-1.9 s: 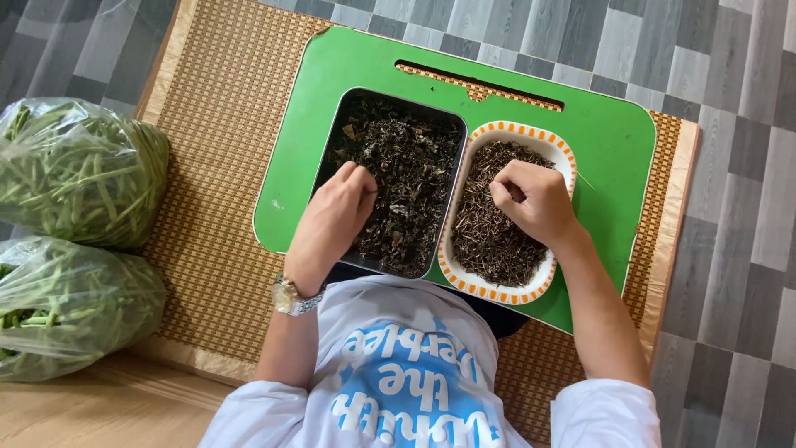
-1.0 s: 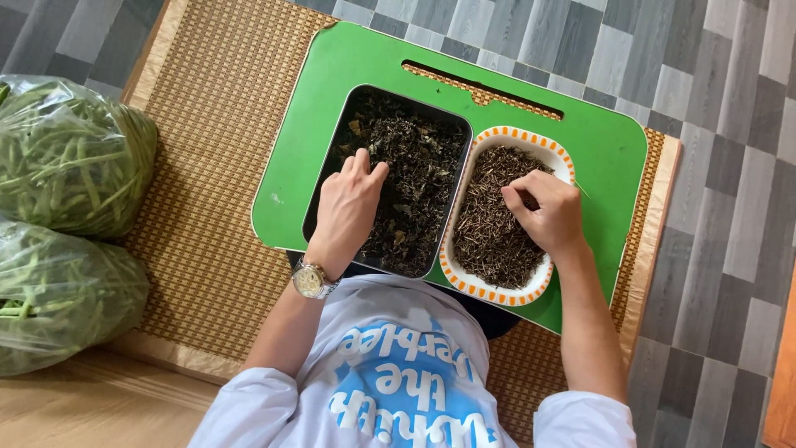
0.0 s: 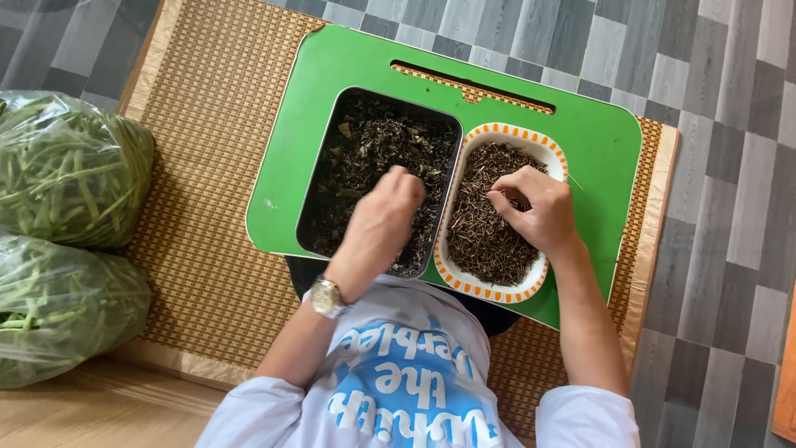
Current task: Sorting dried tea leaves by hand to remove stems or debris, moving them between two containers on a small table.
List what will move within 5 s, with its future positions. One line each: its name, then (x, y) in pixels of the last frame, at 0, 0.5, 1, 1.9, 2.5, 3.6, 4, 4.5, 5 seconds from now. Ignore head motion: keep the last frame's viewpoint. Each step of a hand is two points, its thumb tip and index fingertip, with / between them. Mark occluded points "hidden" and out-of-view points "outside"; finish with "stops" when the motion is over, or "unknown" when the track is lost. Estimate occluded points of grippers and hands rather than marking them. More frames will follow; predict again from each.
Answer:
left hand: (413, 194)/(416, 197) (474, 199)/(480, 194) (381, 197)/(367, 185) (368, 188)/(358, 185) (387, 186)/(384, 186) (452, 176)/(470, 174) (385, 175)/(380, 172) (392, 191)/(396, 180) (391, 187)/(396, 183)

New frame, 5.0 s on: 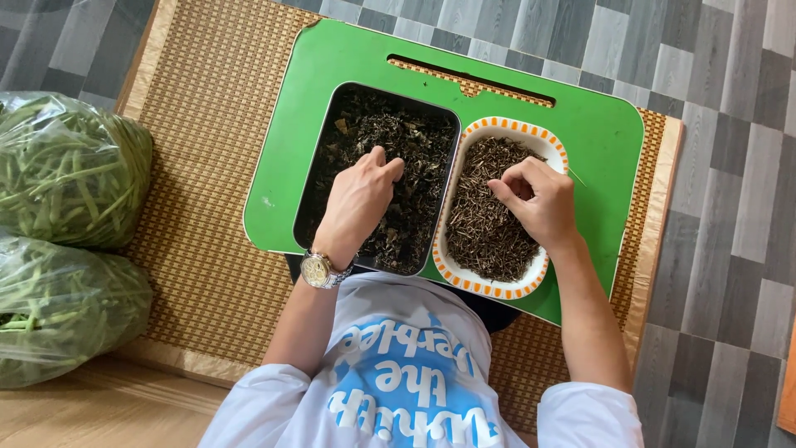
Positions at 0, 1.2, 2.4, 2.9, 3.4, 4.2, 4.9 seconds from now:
left hand: (388, 182)/(393, 179) (407, 172)/(410, 174) (430, 170)/(439, 171) (392, 175)/(384, 171) (418, 198)/(411, 194) (449, 178)/(444, 174) (479, 190)/(473, 186)
right hand: (490, 180)/(505, 188) (485, 189)/(489, 186) (492, 181)/(490, 177) (492, 179)/(495, 180) (489, 183)/(496, 183) (486, 187)/(485, 183) (486, 189)/(487, 184)

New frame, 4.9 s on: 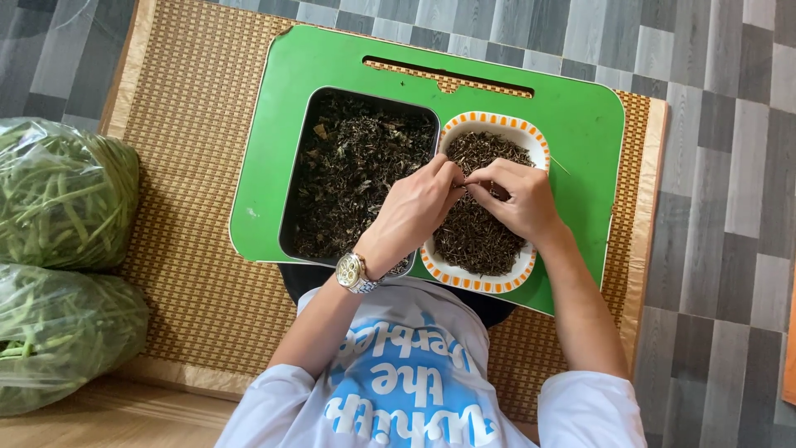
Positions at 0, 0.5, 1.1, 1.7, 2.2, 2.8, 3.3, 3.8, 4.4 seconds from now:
left hand: (460, 187)/(454, 183) (440, 172)/(438, 176) (454, 182)/(450, 182) (452, 182)/(454, 186) (377, 192)/(373, 191) (439, 191)/(438, 191) (436, 179)/(435, 176) (386, 216)/(385, 202) (386, 208)/(380, 207)
right hand: (468, 186)/(468, 180) (471, 181)/(471, 180) (471, 183)/(470, 180) (472, 180)/(476, 181) (473, 176)/(478, 178) (459, 194)/(466, 185) (471, 180)/(476, 177) (477, 171)/(486, 181) (476, 172)/(486, 179)

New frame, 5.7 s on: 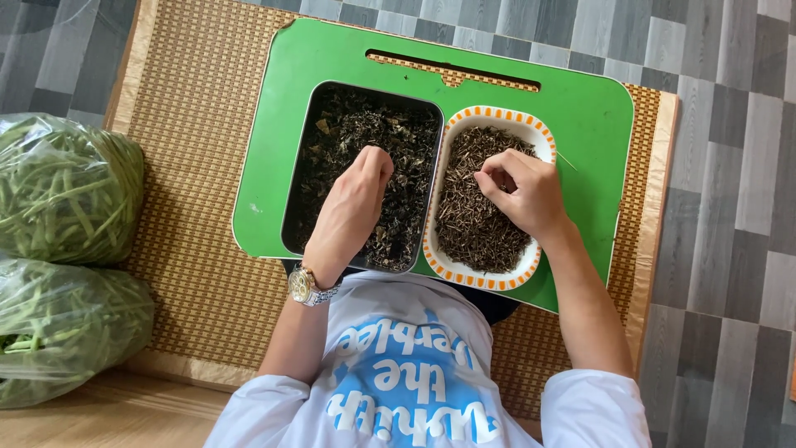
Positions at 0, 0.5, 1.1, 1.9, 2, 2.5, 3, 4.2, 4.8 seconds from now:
left hand: (379, 176)/(388, 176) (397, 174)/(410, 171) (453, 178)/(475, 169) (421, 168)/(437, 166) (398, 169)/(411, 163) (367, 175)/(350, 152) (377, 190)/(382, 148) (367, 164)/(372, 137) (364, 161)/(369, 124)
right hand: (477, 170)/(486, 176) (474, 175)/(479, 174) (473, 180)/(475, 173) (477, 176)/(480, 177) (480, 175)/(481, 177) (476, 175)/(494, 194) stops

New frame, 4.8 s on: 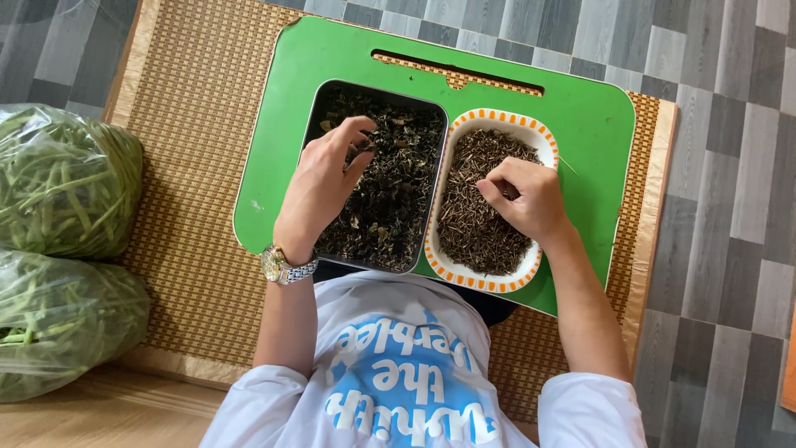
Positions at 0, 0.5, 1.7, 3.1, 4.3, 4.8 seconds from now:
left hand: (368, 158)/(375, 121) (363, 155)/(368, 123) (351, 201)/(354, 187) (350, 177)/(344, 180) (434, 182)/(449, 170) (461, 181)/(477, 177)

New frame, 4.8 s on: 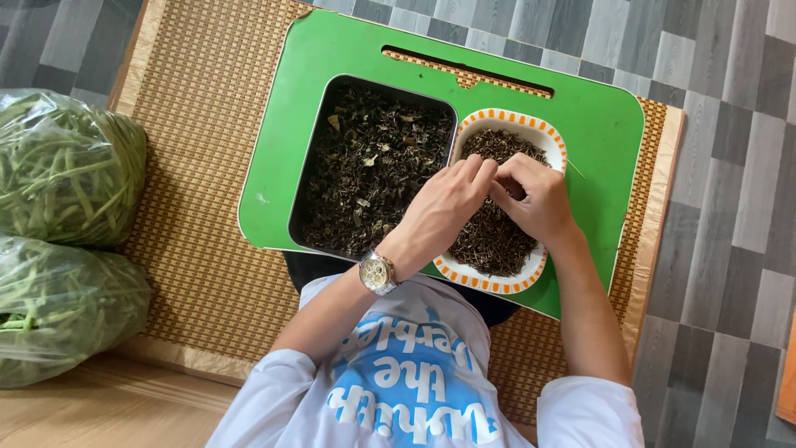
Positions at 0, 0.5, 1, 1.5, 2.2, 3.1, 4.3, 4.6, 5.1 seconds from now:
left hand: (469, 180)/(486, 176) (344, 182)/(337, 180) (339, 199)/(335, 188) (353, 198)/(351, 172) (356, 189)/(361, 178) (357, 192)/(366, 184) (362, 182)/(359, 182) (363, 185)/(359, 181) (370, 182)/(365, 181)

